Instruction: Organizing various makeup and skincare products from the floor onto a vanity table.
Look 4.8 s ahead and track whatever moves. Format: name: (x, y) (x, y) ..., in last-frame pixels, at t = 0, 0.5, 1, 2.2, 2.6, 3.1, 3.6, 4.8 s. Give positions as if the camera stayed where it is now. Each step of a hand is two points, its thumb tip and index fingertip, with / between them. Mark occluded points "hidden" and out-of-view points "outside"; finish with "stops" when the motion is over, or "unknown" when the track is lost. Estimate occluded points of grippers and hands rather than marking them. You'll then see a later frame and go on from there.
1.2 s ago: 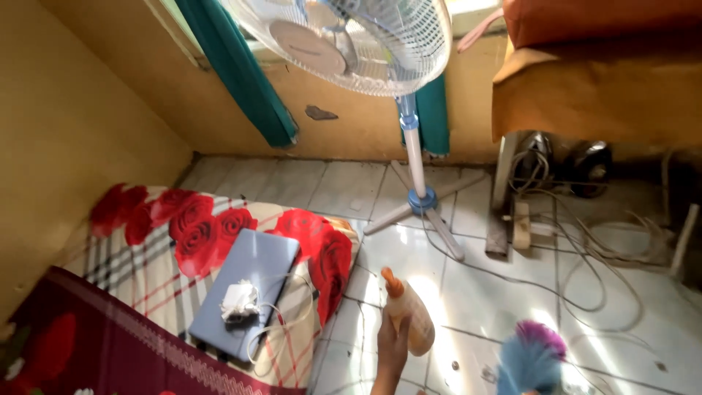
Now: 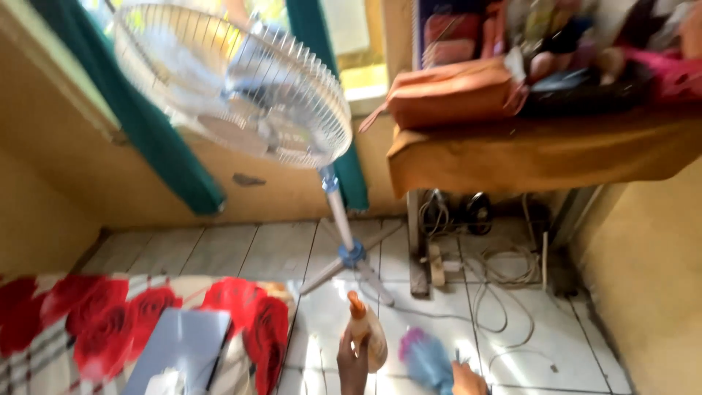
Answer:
white lotion bottle with orange pump: (366, 335) (426, 261) (482, 161) (563, 140) (630, 79) outside (659, 62) (686, 75)
right hand: (458, 372)/(453, 358) (419, 267)/(437, 235) (488, 149)/(492, 127) (582, 107)/(590, 95) (671, 35)/(675, 30) outside (688, 22)/(692, 14) outside

